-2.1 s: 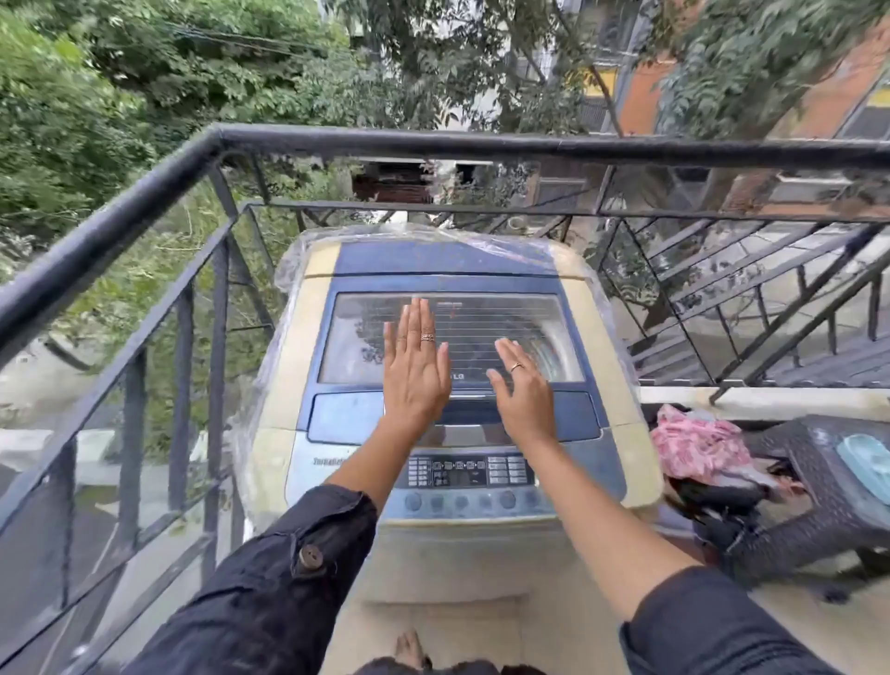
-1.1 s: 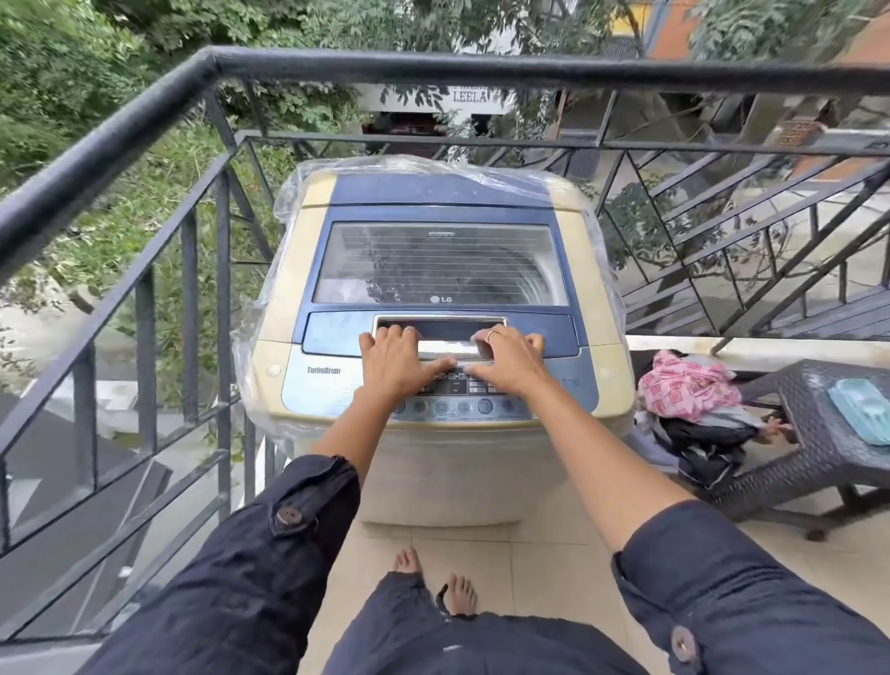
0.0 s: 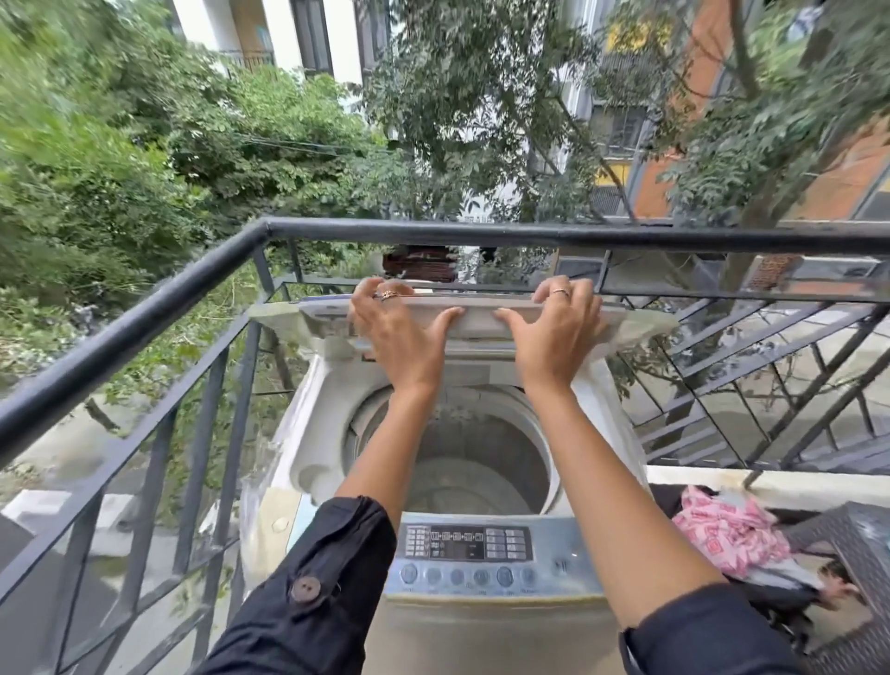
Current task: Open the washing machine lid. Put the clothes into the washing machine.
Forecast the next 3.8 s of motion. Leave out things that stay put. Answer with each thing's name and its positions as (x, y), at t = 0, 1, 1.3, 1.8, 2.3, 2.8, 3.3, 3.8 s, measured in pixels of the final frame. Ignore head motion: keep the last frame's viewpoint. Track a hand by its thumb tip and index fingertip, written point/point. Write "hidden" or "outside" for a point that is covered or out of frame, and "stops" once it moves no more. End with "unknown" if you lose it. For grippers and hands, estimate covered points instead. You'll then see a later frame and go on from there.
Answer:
washing machine lid: (466, 320) (461, 283) (461, 284) (461, 286) (448, 282) stops
left hand: (460, 300)/(407, 295) (414, 242)/(391, 207) (421, 235)/(396, 206) (417, 242)/(377, 215) (433, 287)/(433, 277) (543, 340)/(542, 342) (733, 411)/(730, 421) (768, 429)/(763, 436)
right hand: (498, 309)/(537, 301) (508, 257)/(522, 221) (505, 263)/(518, 220) (495, 271)/(521, 222) (511, 285)/(532, 246) (592, 380)/(593, 378) (794, 449)/(790, 447) (863, 478)/(861, 476)

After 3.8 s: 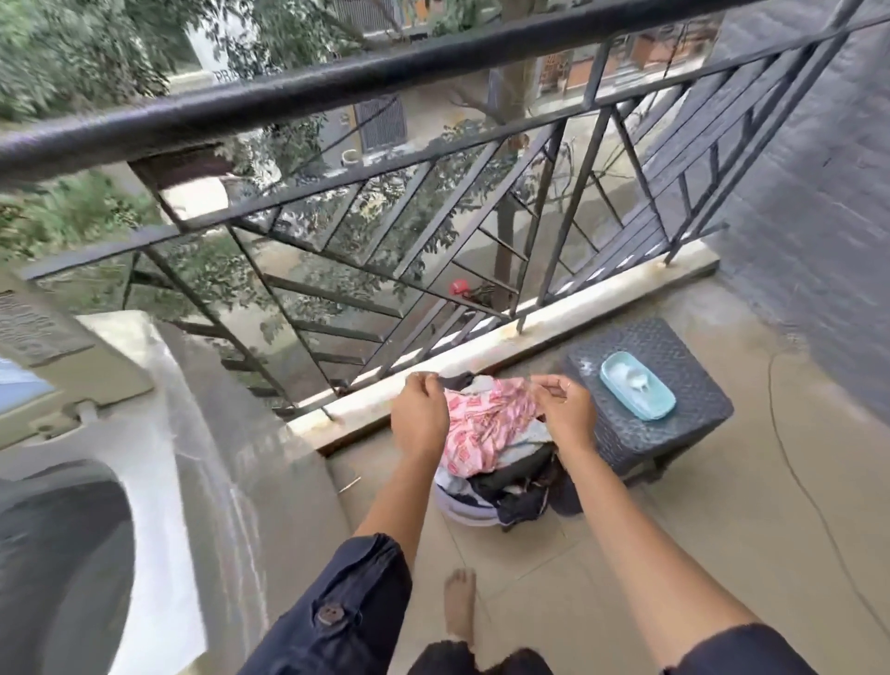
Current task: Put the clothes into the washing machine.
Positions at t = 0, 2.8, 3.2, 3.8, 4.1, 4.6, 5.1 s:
pink patterned cloth: (487, 423) (200, 381) outside outside stops
left hand: (425, 375)/(431, 376) (63, 402)/(101, 407) outside outside outside (206, 406)/(218, 386) (420, 361)/(413, 359)

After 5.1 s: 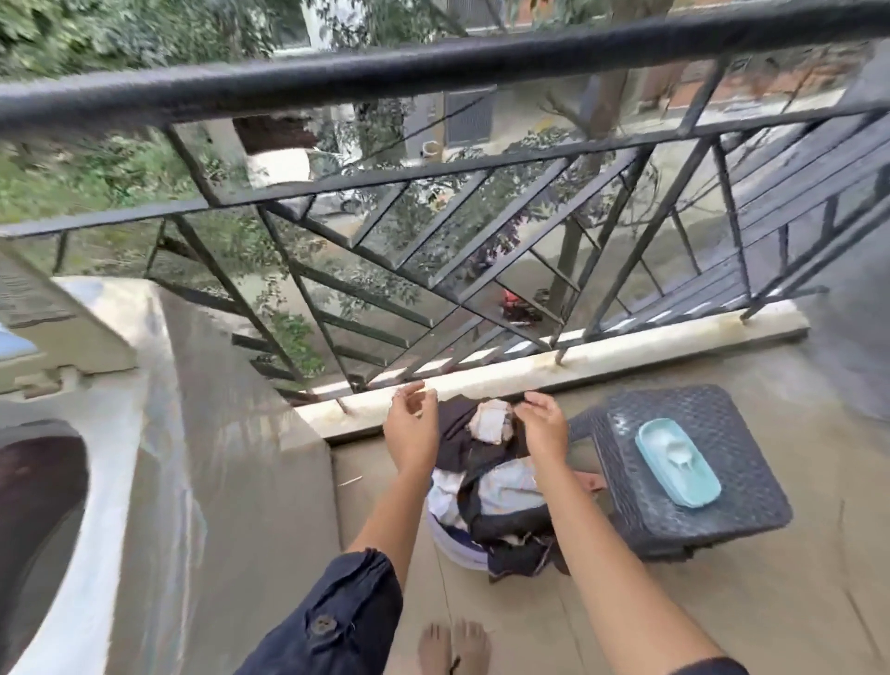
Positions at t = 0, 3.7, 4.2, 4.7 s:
bundle of black and grey clothes: (487, 466) hidden hidden outside

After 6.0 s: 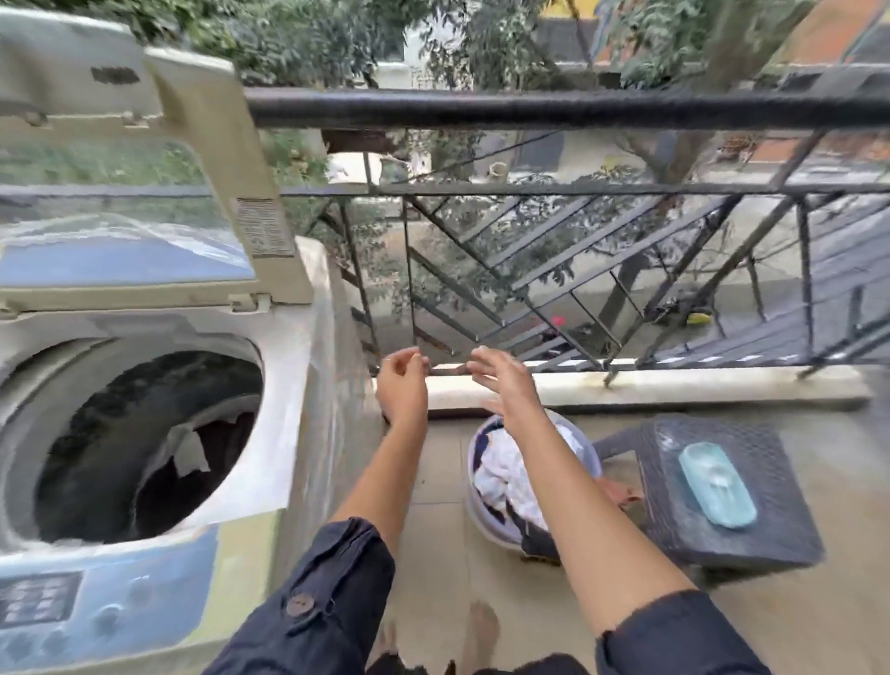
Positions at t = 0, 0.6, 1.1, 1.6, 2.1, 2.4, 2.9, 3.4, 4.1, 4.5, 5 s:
white garment: (512, 473) (512, 473) (534, 468) (553, 453) (572, 415) (569, 388) (495, 345) (270, 332) (133, 378) (195, 477) (195, 477)
left hand: (418, 360)/(422, 353) (522, 410)/(506, 406) (531, 445)/(503, 434) (548, 433)/(544, 436) (574, 373)/(566, 393) (570, 345)/(562, 365) (461, 301)/(476, 312) (199, 285)/(232, 292) (34, 377)/(48, 384) (65, 406)/(57, 371) (151, 358)/(161, 356)
right hand: (478, 351)/(471, 351) (560, 423)/(557, 425) (536, 462)/(571, 468) (566, 441)/(562, 450) (592, 383)/(578, 406) (588, 355)/(585, 378) (537, 295)/(500, 317) (287, 279)/(259, 299) (154, 345)/(153, 340) (179, 365)/(171, 378) (236, 342)/(219, 353)

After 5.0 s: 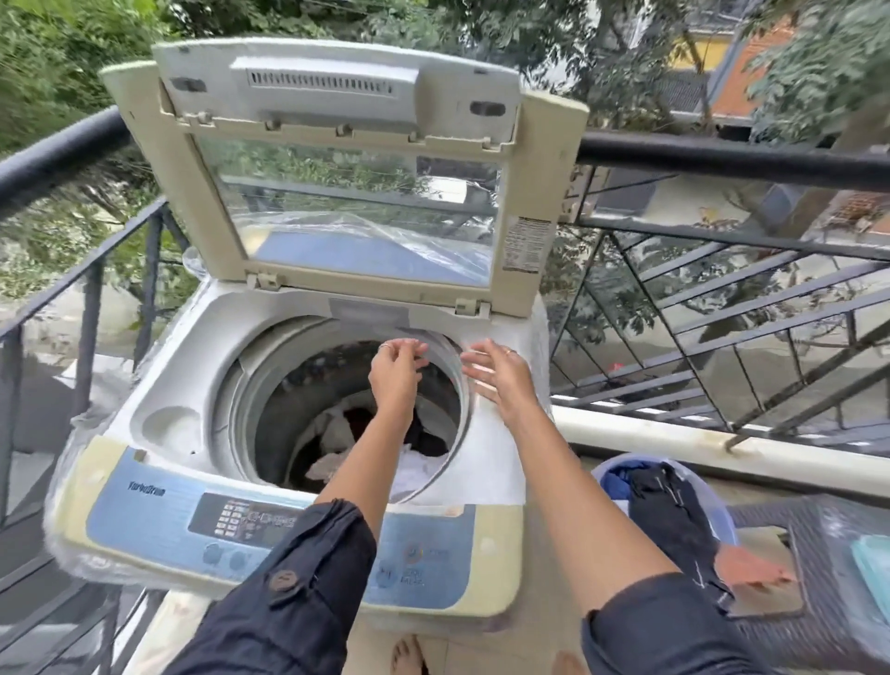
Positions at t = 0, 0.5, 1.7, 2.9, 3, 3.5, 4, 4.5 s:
black garment with white stripes: (673, 522) (673, 522) (654, 541) (735, 480) (745, 473) (714, 408) (553, 338) (400, 356)
left hand: (409, 345)/(420, 345) (634, 373)/(645, 376) (682, 499)/(651, 472) (763, 422)/(742, 434) (777, 408)/(756, 423) (751, 329)/(709, 358) (541, 255)/(526, 278) (347, 270)/(345, 292)
right hand: (482, 343)/(468, 351) (685, 386)/(676, 385) (674, 526)/(697, 542) (807, 449)/(811, 459) (824, 437)/(825, 444) (819, 352)/(805, 352) (638, 242)/(597, 267) (419, 268)/(416, 286)

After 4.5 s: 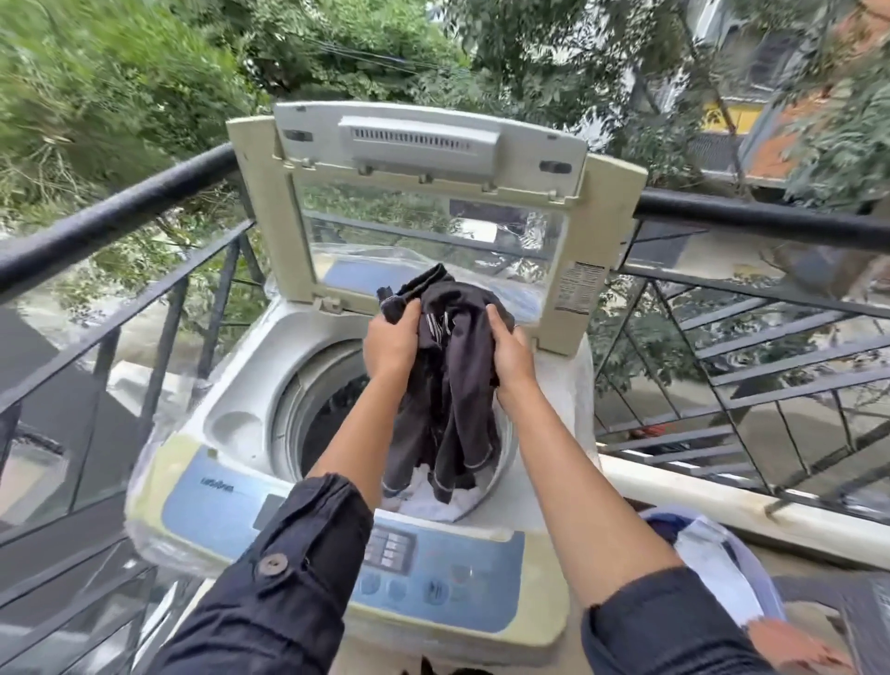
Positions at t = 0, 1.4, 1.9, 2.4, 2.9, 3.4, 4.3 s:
black garment with white stripes: (445, 383) (440, 471) stops
white textured cloth: (716, 568) (716, 568) (716, 568) (716, 568) (699, 587) (699, 584) (842, 515)
left hand: (415, 298)/(408, 318) (536, 362)/(551, 359) (722, 453)/(729, 450) (703, 515)/(693, 514) (680, 580)/(647, 545) (664, 584)/(652, 562) (788, 472)/(778, 467)
right hand: (480, 301)/(473, 317) (608, 385)/(611, 376) (784, 475)/(790, 470) (765, 551)/(768, 549) (691, 587)/(723, 590) (707, 590)/(707, 589) (865, 495)/(843, 499)

